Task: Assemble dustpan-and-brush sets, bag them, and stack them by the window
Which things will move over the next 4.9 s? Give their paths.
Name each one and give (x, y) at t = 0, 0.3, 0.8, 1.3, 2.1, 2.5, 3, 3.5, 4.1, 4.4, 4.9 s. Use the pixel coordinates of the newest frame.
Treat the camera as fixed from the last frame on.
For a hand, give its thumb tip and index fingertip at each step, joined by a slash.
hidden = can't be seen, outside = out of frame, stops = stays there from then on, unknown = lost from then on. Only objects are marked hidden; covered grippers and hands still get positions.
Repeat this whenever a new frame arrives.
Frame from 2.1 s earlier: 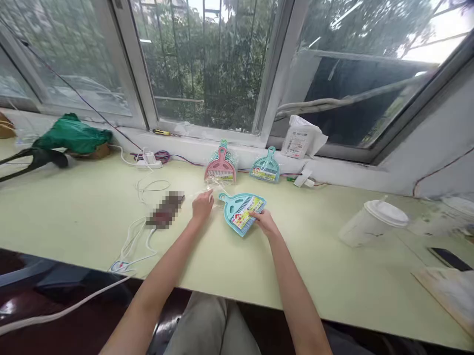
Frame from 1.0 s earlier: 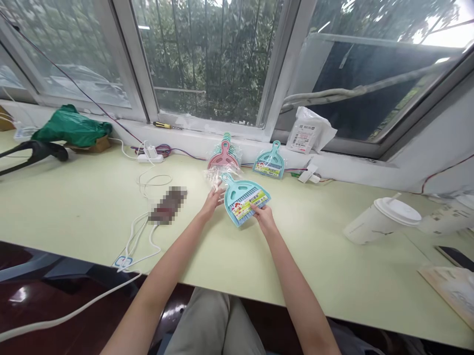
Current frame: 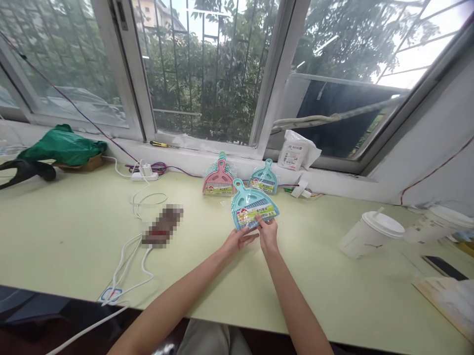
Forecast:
light blue dustpan and brush set: (252, 207) (249, 207) (247, 210) (237, 213) (244, 218) (245, 220) (248, 219) (256, 213) (263, 199) (267, 181) (265, 173)
clear plastic bag: (249, 205) (249, 209) (247, 217) (238, 217) (244, 220) (245, 222) (248, 221) (255, 216) (262, 201) (267, 183) (265, 175)
left hand: (248, 224)/(249, 220) (243, 219)/(240, 212) (238, 219)/(236, 216) (229, 218)/(230, 212) (235, 223)/(234, 216) (240, 232)/(240, 223) (239, 225)/(226, 205) (243, 239)/(249, 226) (245, 207)/(244, 196) (251, 189)/(249, 180) (252, 179)/(249, 174)
right hand: (257, 214)/(262, 209) (254, 216)/(258, 210) (253, 217)/(254, 216) (255, 225)/(254, 225) (259, 227)/(259, 218) (262, 224)/(262, 224) (260, 224)/(261, 216) (268, 222)/(272, 215) (272, 207)/(277, 203) (276, 192)/(279, 190) (273, 183)/(280, 174)

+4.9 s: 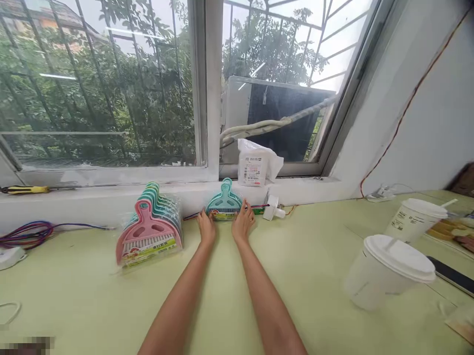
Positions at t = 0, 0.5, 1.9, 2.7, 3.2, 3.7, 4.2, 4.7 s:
light blue dustpan and brush set: (224, 205) (225, 203) (223, 211) (223, 209) (227, 215) stops
clear plastic bag: (224, 207) (225, 205) (223, 212) (223, 210) (227, 217) stops
pink dustpan: (148, 238) (148, 238) (148, 238) (148, 238) (148, 238) (154, 236) (171, 252) (215, 293)
pink brush with white bristles: (148, 240) (148, 240) (148, 240) (148, 240) (148, 240) (150, 242) (168, 260) (213, 304)
yellow printed label card: (150, 252) (150, 252) (150, 252) (150, 252) (150, 252) (153, 253) (174, 270) (219, 330)
clear plastic bag: (148, 237) (148, 237) (148, 237) (148, 237) (148, 237) (152, 235) (169, 252) (214, 299)
left hand: (210, 214)/(206, 207) (210, 213)/(209, 211) (194, 275)/(202, 266) (193, 275)/(202, 267) (153, 271)/(156, 257) (120, 258)/(114, 254) (144, 275)/(138, 269) (185, 339)/(183, 317)
right hand: (239, 214)/(246, 200) (236, 216)/(246, 200) (228, 214)/(236, 201) (227, 216)/(234, 201) (216, 341)/(212, 308) (215, 347)/(206, 327) (222, 339)/(212, 326) outside

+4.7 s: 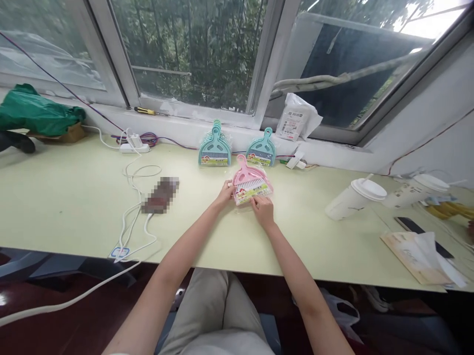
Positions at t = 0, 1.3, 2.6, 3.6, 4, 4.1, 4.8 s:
pink dustpan: (250, 182) (261, 187) (230, 181) (216, 177) (209, 178) (213, 182) (213, 196)
pink brush with white bristles: (250, 183) (262, 188) (229, 190) (215, 185) (225, 197) (237, 201) (251, 204)
yellow printed label card: (252, 192) (267, 193) (270, 193) (270, 193) (270, 193) (270, 193) (275, 188)
clear plastic bag: (250, 183) (185, 173) (167, 178) stops
left hand: (238, 189)/(236, 184) (168, 170)/(146, 168) (229, 175)/(229, 171) (207, 179)/(211, 168) (200, 173)/(202, 165) (198, 177)/(200, 171) (194, 188)/(197, 188)
right hand: (251, 200)/(249, 205) (271, 196)/(275, 192) (232, 176)/(234, 175) (217, 172)/(216, 176) (231, 184)/(233, 186) (238, 190)/(243, 190) (271, 193)/(271, 190)

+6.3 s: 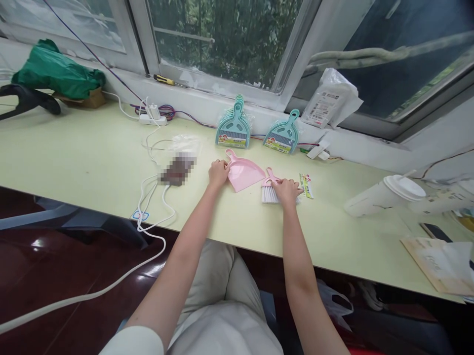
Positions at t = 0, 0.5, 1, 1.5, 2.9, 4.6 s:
pink dustpan: (244, 173) (245, 174) (259, 184) (258, 180) (251, 176) (251, 161)
pink brush with white bristles: (275, 188) (268, 187) (260, 186) (259, 182) (251, 178) (250, 163)
yellow printed label card: (306, 185) (306, 185) (306, 185) (306, 185) (306, 185) (257, 170)
left hand: (230, 165)/(227, 167) (229, 168)/(227, 169) (247, 174)/(249, 171) (246, 175)/(247, 177) (244, 165)/(243, 156) unknown

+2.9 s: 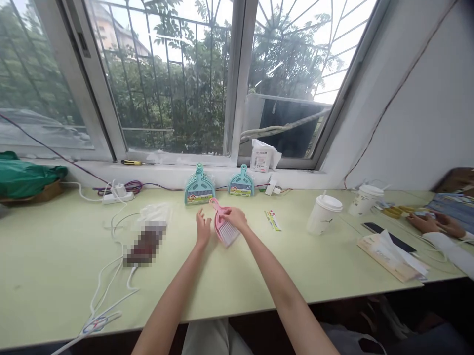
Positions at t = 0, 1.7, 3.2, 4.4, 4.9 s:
pink dustpan: (225, 227) (222, 214) (232, 214) (221, 217) (221, 214)
pink brush with white bristles: (227, 229) (222, 214) (232, 214) (221, 217) (222, 214)
yellow printed label card: (273, 220) (228, 221) (236, 218) (227, 221) (227, 220)
clear plastic bag: (155, 215) (155, 215) (194, 224) (201, 208) (208, 204)
right hand: (221, 216)/(222, 215) (229, 220)/(229, 211) (239, 218)/(242, 213) (230, 222)/(231, 218) (230, 220)/(232, 216)

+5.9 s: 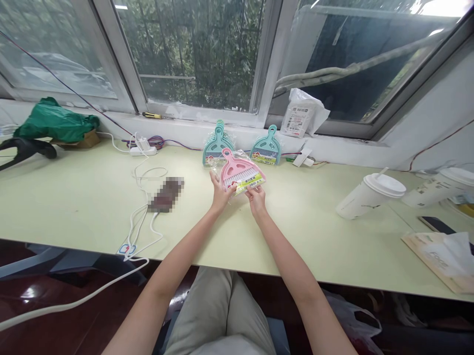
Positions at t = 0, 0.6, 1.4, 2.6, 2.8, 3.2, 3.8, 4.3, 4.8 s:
pink dustpan: (241, 174) (236, 174) (226, 184) (242, 174) (241, 174) (242, 172) (241, 175) (227, 174) (231, 180)
pink brush with white bristles: (241, 175) (237, 175) (227, 183) (243, 175) (242, 175) (243, 173) (242, 176) (227, 174) (232, 180)
yellow printed label card: (245, 182) (243, 182) (238, 186) (247, 183) (246, 182) (247, 181) (246, 183) (231, 182) (234, 186)
clear plastic bag: (237, 170) (230, 169) (223, 187) (241, 175) (240, 178) (242, 176) (241, 179) (230, 181) (233, 183)
left hand: (237, 184)/(213, 169) (232, 185)/(234, 184) (233, 186)/(232, 183) (235, 181)/(237, 179) (235, 182)/(237, 177) (237, 186)/(236, 180) (237, 187)/(235, 179) (220, 183)/(220, 176) (226, 188)/(228, 181)
right hand: (247, 186)/(251, 182) (242, 188)/(246, 184) (234, 191)/(236, 186) (249, 185)/(253, 180) (249, 185)/(253, 180) (250, 185)/(253, 180) (248, 186)/(252, 182) (252, 190)/(250, 183) (253, 186)/(251, 186)

